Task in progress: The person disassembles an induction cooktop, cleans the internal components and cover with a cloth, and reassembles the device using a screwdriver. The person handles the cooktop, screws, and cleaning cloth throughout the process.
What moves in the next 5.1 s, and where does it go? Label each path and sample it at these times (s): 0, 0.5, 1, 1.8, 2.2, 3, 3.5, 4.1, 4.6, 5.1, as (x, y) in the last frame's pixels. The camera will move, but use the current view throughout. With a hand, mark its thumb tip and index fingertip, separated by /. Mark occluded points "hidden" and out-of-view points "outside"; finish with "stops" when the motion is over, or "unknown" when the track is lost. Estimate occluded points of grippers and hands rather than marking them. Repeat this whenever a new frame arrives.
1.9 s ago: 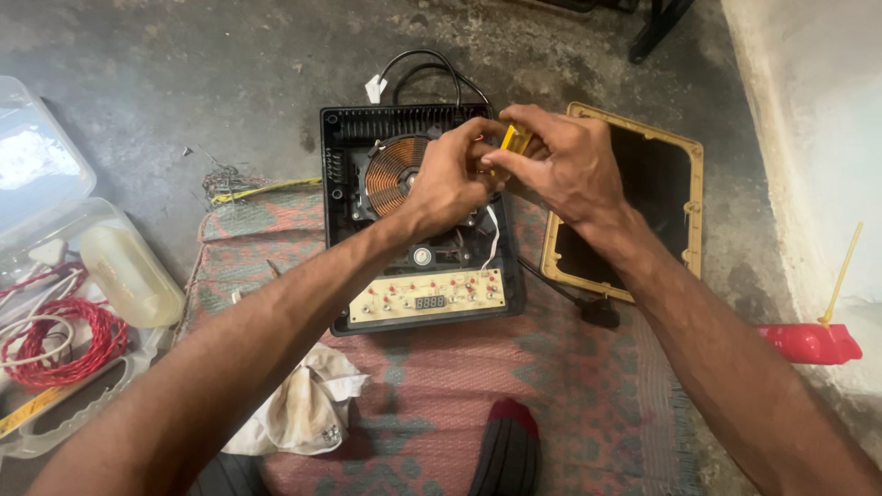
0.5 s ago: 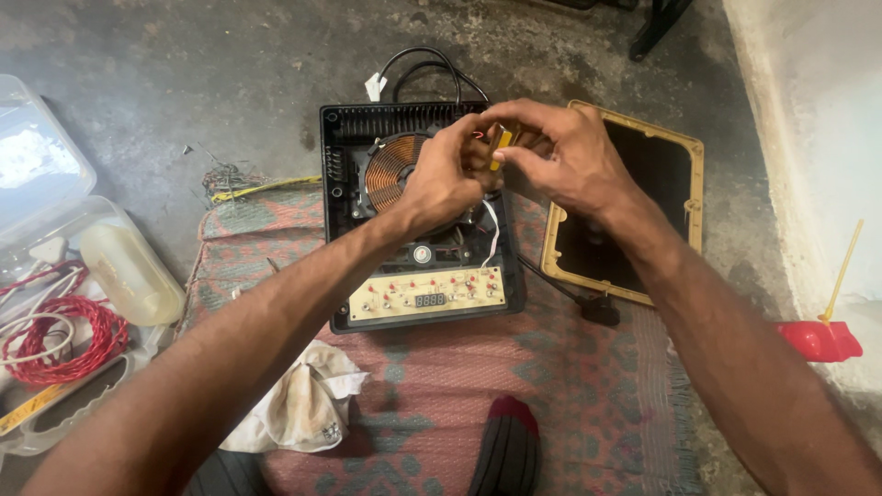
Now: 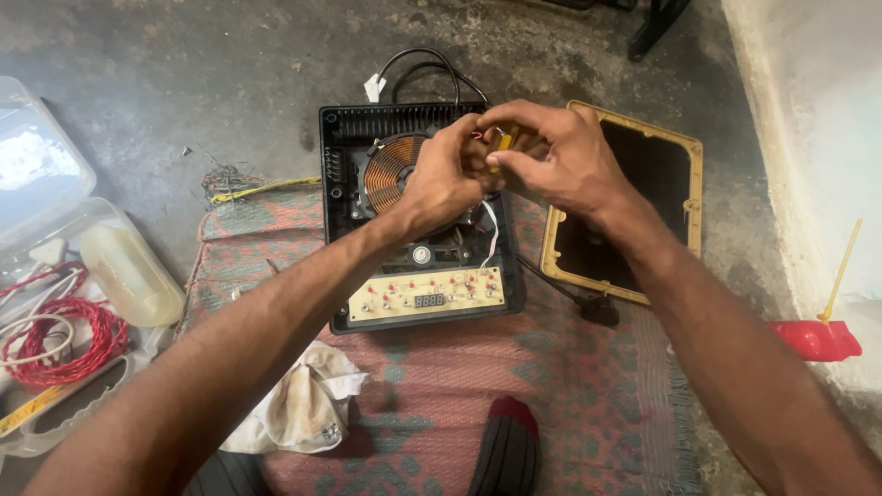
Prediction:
long yellow-handled screwdriver: (502, 147) (504, 145) (500, 141) (430, 121) (333, 103) (256, 66) (258, 71) (254, 66) stops
left hand: (497, 181)/(492, 134) (499, 179)/(493, 130) (500, 178)/(493, 123) (420, 134)/(416, 81) (328, 114)/(332, 94) (290, 95)/(245, 47) stops
right hand: (498, 157)/(485, 127) (490, 162)/(486, 125) (480, 160)/(501, 123) (454, 96)/(457, 81) (366, 83)/(366, 67) (294, 41)/(297, 29) (301, 47)/(304, 36) (292, 39)/(297, 27) stops

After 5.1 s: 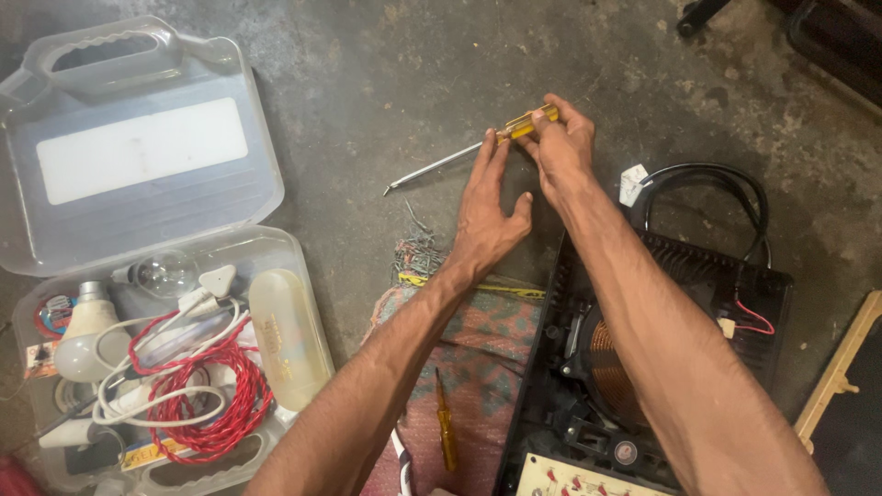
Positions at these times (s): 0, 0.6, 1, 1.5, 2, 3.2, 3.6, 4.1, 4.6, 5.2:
long yellow-handled screwdriver: (488, 141) (491, 144) (514, 143) (727, 196) (846, 304) outside outside outside (873, 273) (846, 261)
small metal screw: (387, 190) (386, 193) (402, 177) (593, 222) (676, 301) (786, 378) (778, 349) (780, 375) (761, 341) (746, 325)
left hand: (525, 200)/(502, 138) (525, 204)/(502, 143) (534, 195)/(529, 144) (535, 211)/(535, 204) (630, 259)/(636, 254) (715, 295)/(722, 290) (693, 288)/(709, 269) (666, 354)/(671, 293) (617, 374)/(653, 285) (609, 376)/(642, 307)
right hand: (540, 114)/(544, 96) (542, 121)/(543, 102) (575, 120)/(575, 103) (835, 198)/(851, 172) outside outside outside outside (856, 270)/(881, 252) (839, 257)/(861, 239)

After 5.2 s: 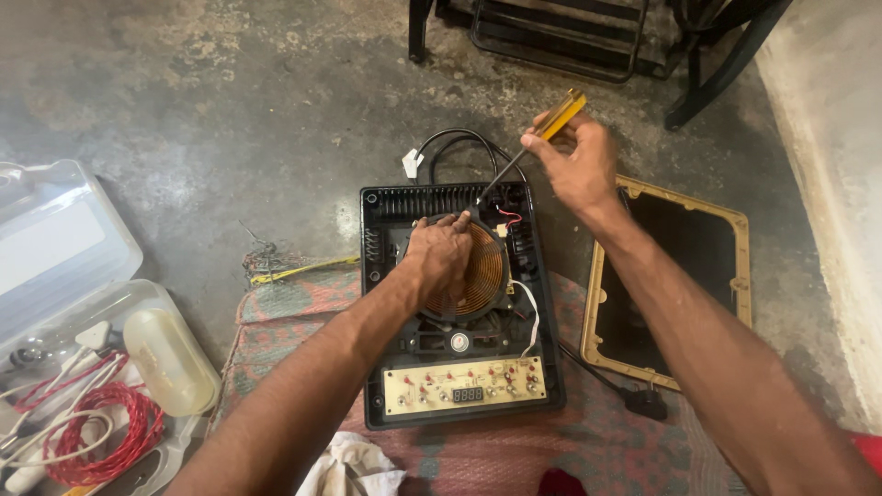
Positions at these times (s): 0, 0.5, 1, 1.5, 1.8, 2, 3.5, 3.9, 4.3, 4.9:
long yellow-handled screwdriver: (533, 142) (526, 144) (520, 145) (505, 144) (507, 142) (506, 145) (490, 119) (491, 119) (496, 121) (501, 116)
left hand: (455, 303)/(464, 243) (454, 307)/(467, 236) (452, 303)/(468, 231) (452, 303)/(467, 223) (457, 294)/(459, 241) (479, 197)/(481, 180) (500, 113)/(499, 81) (495, 110)/(507, 68) (514, 113)/(503, 80) (500, 104)/(517, 71)
right hand: (526, 140)/(534, 125) (519, 142)/(526, 124) (509, 146)/(517, 129) (491, 147)/(509, 129) (486, 145)/(512, 134) (479, 148)/(512, 146) (489, 138)/(496, 125) (487, 147)/(482, 126) (497, 133)/(505, 122) (495, 137)/(494, 114)

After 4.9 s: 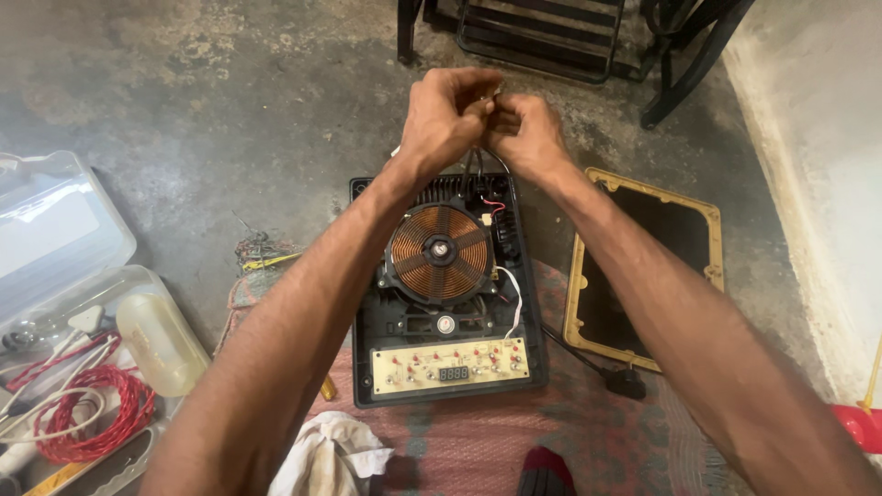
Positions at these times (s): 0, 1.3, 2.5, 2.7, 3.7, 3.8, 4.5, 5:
left hand: (481, 101)/(497, 69) (488, 115)/(513, 91) (508, 121)/(506, 84) (496, 106)/(505, 89) (488, 114)/(490, 91) (480, 116)/(494, 92) (488, 117)/(492, 89) (498, 123)/(483, 82)
right hand: (478, 134)/(477, 112) (489, 149)/(487, 136) (497, 142)/(494, 137) (487, 136)/(486, 135) (480, 139)/(489, 129) (477, 153)/(485, 136) (488, 132)/(484, 128) (485, 152)/(482, 147)

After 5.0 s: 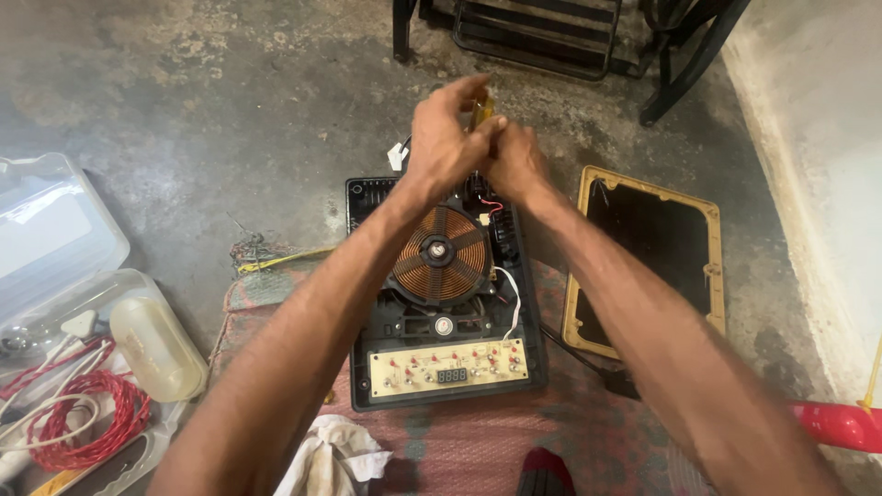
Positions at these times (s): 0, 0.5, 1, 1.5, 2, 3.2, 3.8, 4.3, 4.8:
left hand: (499, 121)/(484, 79) (479, 118)/(494, 88) (501, 121)/(497, 96) (468, 104)/(483, 88) (485, 113)/(486, 85) (475, 106)/(486, 86) (473, 105)/(486, 85) (479, 122)/(506, 95) (482, 107)/(481, 85)
right hand: (485, 150)/(482, 144) (478, 147)/(484, 138) (492, 127)/(489, 120) (468, 143)/(469, 124) (479, 125)/(479, 124) (474, 130)/(474, 118) (484, 117)/(480, 112) (481, 149)/(486, 135) (476, 136)/(479, 128)

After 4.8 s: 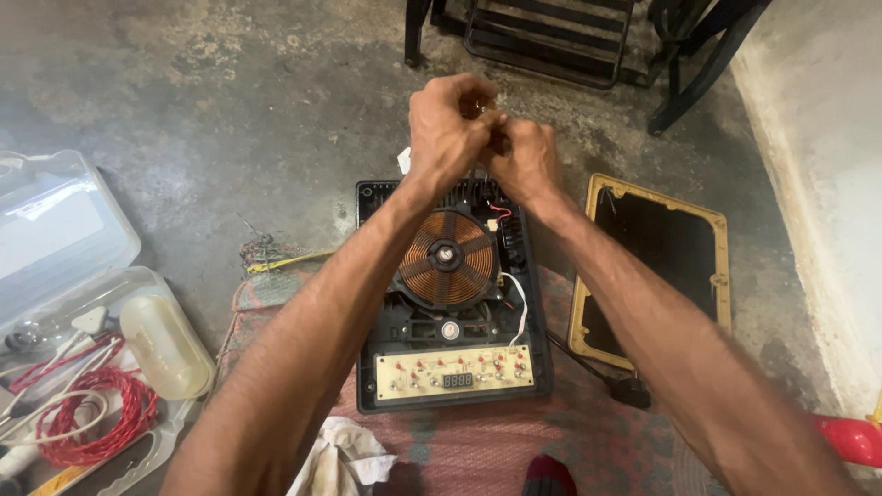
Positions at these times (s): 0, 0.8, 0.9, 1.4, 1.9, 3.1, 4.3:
long yellow-handled screwdriver: (485, 118) (483, 120) (482, 121) (484, 117) (482, 120) (489, 123) (477, 137)
left hand: (492, 110)/(490, 87) (490, 109)/(489, 88) (488, 113)/(487, 93) (467, 118)/(492, 92) (474, 114)/(495, 87) (479, 117)/(503, 91) (488, 124)/(492, 106)
right hand: (485, 139)/(488, 130) (471, 146)/(473, 134) (475, 152)/(476, 138) (474, 139)/(474, 131) (478, 138)/(478, 134) (489, 144)/(486, 140) (468, 160)/(473, 152)

